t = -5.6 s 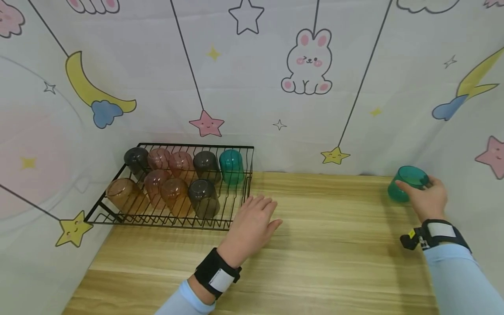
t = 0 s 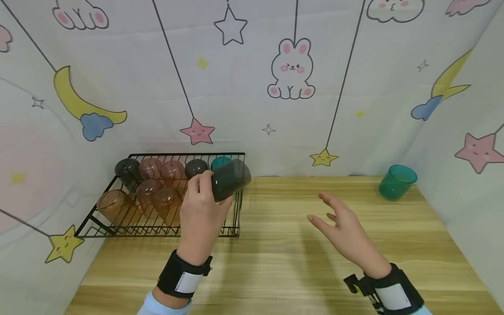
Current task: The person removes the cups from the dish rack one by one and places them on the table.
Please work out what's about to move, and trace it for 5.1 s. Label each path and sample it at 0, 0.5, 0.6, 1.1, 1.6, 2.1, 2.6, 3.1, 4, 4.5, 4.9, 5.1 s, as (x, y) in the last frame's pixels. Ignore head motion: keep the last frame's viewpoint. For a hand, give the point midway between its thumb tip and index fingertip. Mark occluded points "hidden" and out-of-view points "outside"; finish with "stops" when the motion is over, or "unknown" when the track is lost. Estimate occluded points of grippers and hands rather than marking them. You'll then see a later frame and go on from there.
dark gray translucent cup: (231, 179) (267, 190) (271, 190) (283, 191) (284, 193) (285, 195) (283, 196) (285, 199) (329, 178) (356, 177) (362, 180) (363, 181)
left hand: (219, 186) (256, 198) (260, 198) (269, 201) (274, 200) (281, 202) (282, 204) (284, 207) (268, 202) (268, 207) (269, 211) (270, 213)
right hand: (308, 203) (305, 203) (305, 203) (302, 195) (294, 189) (288, 189) (283, 189) (283, 194) (329, 174) (354, 171) (362, 174) (363, 175)

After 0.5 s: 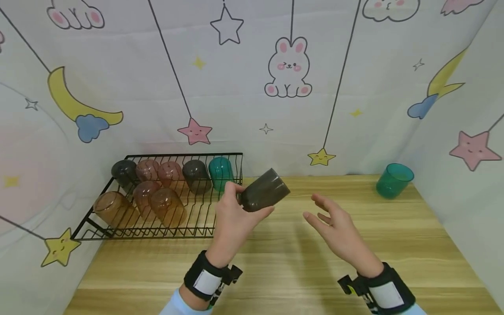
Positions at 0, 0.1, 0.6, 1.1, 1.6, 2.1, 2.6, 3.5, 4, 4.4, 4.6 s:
dark gray translucent cup: (265, 191) (269, 191) (281, 191) (283, 193) (283, 195) (282, 196) (284, 199) (327, 178) (354, 175) (360, 179) (361, 180)
left hand: (254, 198) (258, 198) (268, 201) (273, 200) (279, 202) (280, 204) (282, 207) (267, 202) (266, 207) (267, 211) (268, 213)
right hand: (303, 202) (303, 202) (300, 194) (292, 189) (286, 189) (281, 189) (281, 194) (326, 174) (351, 170) (359, 173) (360, 173)

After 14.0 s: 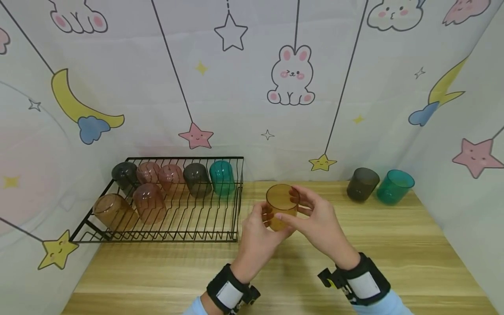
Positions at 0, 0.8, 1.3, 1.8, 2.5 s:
amber translucent cup: (282, 207) (291, 202) (309, 191) (322, 186) (332, 186)
left hand: (279, 212) (277, 213) (274, 213) (272, 217) (273, 222)
right hand: (280, 199) (289, 194) (306, 184) (321, 180) (332, 178)

